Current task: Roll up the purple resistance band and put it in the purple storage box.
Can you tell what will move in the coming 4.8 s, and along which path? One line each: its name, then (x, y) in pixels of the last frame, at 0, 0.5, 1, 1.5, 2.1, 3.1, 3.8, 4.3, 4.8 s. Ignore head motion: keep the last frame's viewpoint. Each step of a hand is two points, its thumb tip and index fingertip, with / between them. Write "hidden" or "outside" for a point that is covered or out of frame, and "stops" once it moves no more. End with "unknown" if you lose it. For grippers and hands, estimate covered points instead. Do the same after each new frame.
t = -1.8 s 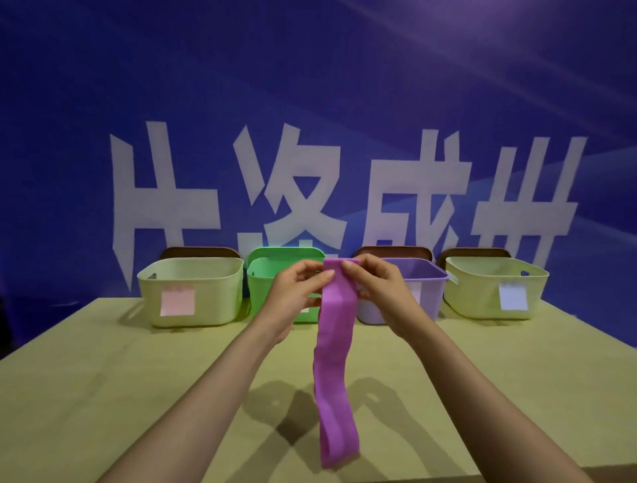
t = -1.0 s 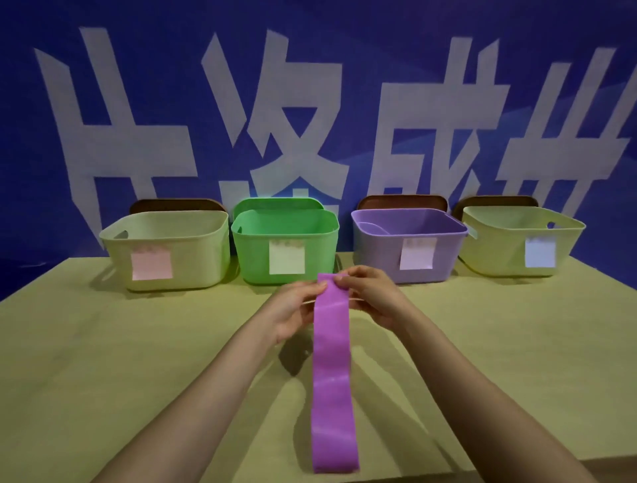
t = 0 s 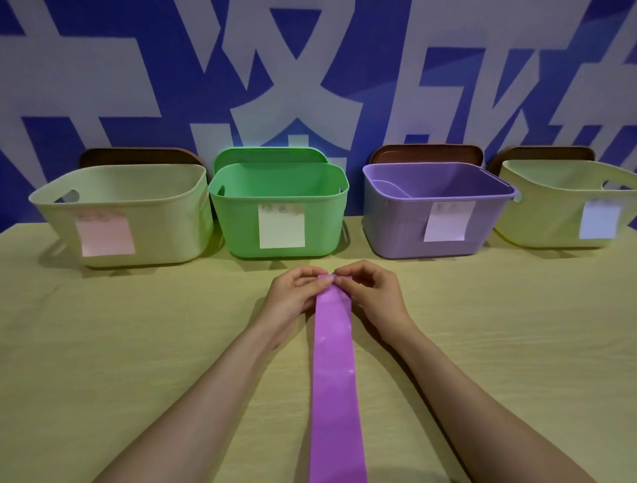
purple resistance band: (334, 378) (335, 374) (334, 370) (334, 367) (335, 364) (335, 356) (337, 342) (338, 331) (334, 326)

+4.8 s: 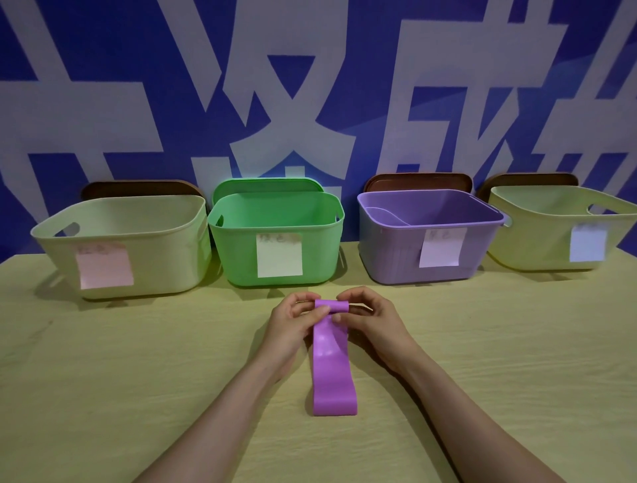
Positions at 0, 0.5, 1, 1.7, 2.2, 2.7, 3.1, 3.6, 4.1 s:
purple resistance band: (332, 356) (333, 347) (332, 340) (330, 333) (330, 327) (330, 322) (332, 314) (332, 313) (341, 290)
left hand: (328, 306)/(321, 297) (332, 306)/(320, 295) (329, 312)/(318, 288) (330, 311)/(319, 293) (327, 302)/(320, 293) (328, 312)/(319, 288) (324, 302)/(322, 297) (328, 307)/(320, 294) (336, 296)/(333, 285)
right hand: (332, 318)/(336, 301) (337, 307)/(334, 298) (336, 300)/(331, 304) (332, 319)/(332, 297) (337, 310)/(335, 300) (337, 301)/(333, 302) (338, 309)/(337, 300) (338, 300)/(334, 301) (350, 284)/(349, 277)

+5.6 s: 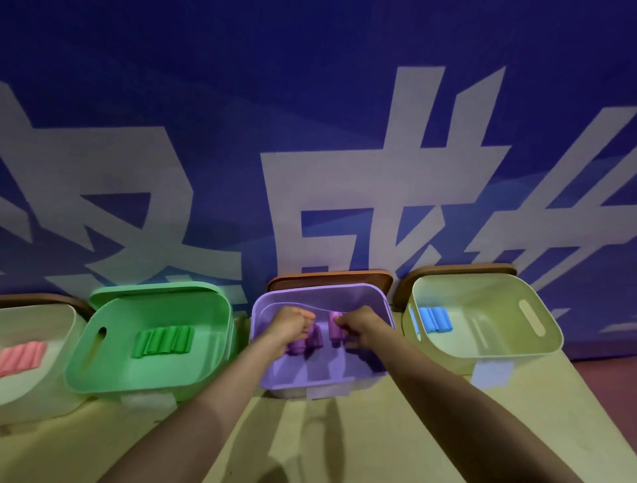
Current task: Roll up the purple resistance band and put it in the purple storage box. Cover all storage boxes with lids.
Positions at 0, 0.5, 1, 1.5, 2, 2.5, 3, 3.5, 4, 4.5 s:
smooth brown lid: (40, 301) (40, 301) (40, 301) (40, 301) (40, 301) (40, 301) (40, 301) (17, 299) (41, 300) (21, 298)
left hand: (306, 322)/(316, 317) (312, 330)/(319, 334) (314, 328)/(323, 330) (313, 328)/(323, 328) (310, 319)/(317, 315) (191, 288)/(203, 300) outside outside outside outside
right hand: (332, 322)/(337, 324) (327, 327)/(331, 324) (323, 326)/(327, 325) (327, 334)/(330, 330) (333, 313)/(338, 318) (226, 282)/(229, 286) outside (14, 291)/(52, 295) (66, 309)/(74, 299) (43, 288)/(49, 287)

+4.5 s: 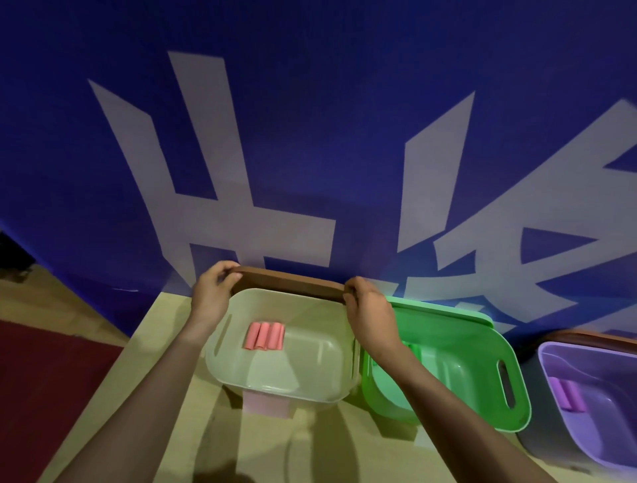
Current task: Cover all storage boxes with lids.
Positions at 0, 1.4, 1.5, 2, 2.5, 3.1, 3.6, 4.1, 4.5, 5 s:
smooth brown lid: (292, 283) (288, 345) (287, 345) (280, 345) (278, 345) (274, 343) stops
green lid: (430, 309) (430, 309) (430, 309) (430, 309) (430, 309) (430, 309) (430, 309) (430, 309) (430, 309) (403, 300)
left hand: (238, 271)/(242, 266) (229, 346)/(220, 326) (232, 346)/(220, 326) (228, 343)/(214, 322) (234, 339)/(213, 322) (233, 325)/(209, 312) (233, 324)/(208, 313) (235, 326)/(230, 313) (288, 328)/(284, 310) (399, 305)/(366, 300)
right hand: (349, 287)/(346, 285) (344, 337)/(356, 311) (343, 335)/(355, 310) (332, 338)/(354, 313) (346, 329)/(350, 314) (336, 312)/(331, 316) (339, 314)/(338, 312) (303, 338)/(305, 319) (339, 330)/(335, 316) (499, 335)/(509, 332)

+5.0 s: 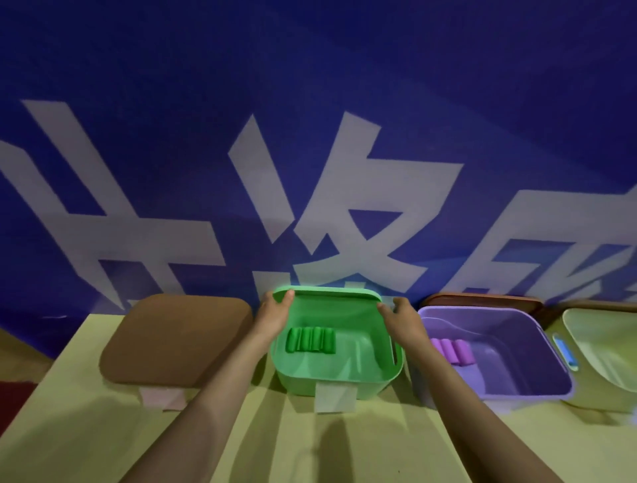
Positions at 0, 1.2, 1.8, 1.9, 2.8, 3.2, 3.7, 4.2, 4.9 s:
green lid: (328, 293) (339, 279) (342, 319) (342, 326) (336, 341) (333, 338) (332, 336) (320, 335) (320, 335)
ribbed orange-brown lid: (482, 300) (482, 300) (482, 300) (482, 300) (482, 300) (482, 300) (482, 300) (482, 300) (465, 301)
left hand: (291, 289)/(270, 291) (279, 266)/(282, 272) (287, 322)/(286, 314) (292, 332)/(282, 316) (289, 359)/(278, 331) (292, 328)/(284, 314) (294, 332)/(296, 314) (418, 294)/(407, 289) (432, 308)/(401, 303)
right hand: (378, 304)/(393, 302) (403, 262)/(398, 281) (406, 327)/(408, 322) (401, 341)/(408, 330) (370, 352)/(390, 330) (360, 337)/(380, 312) (359, 331)/(371, 307) (508, 301)/(507, 292) (527, 310)/(535, 310)

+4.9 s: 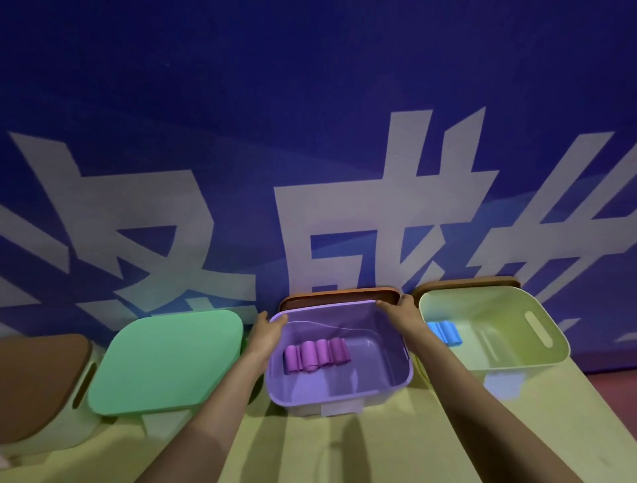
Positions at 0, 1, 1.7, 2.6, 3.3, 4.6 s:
ribbed orange-brown lid: (340, 297) (340, 287) (341, 287) (346, 350) stops
left hand: (284, 313)/(264, 311) (288, 293)/(287, 299) (267, 289)/(267, 281) (288, 381)/(278, 349) (288, 390)/(279, 351) (298, 379)/(298, 329)
right hand: (375, 301)/(393, 298) (386, 289)/(397, 280) (407, 290)/(406, 273) (405, 359)/(410, 337) (407, 366)/(417, 350) (372, 348)/(371, 326)

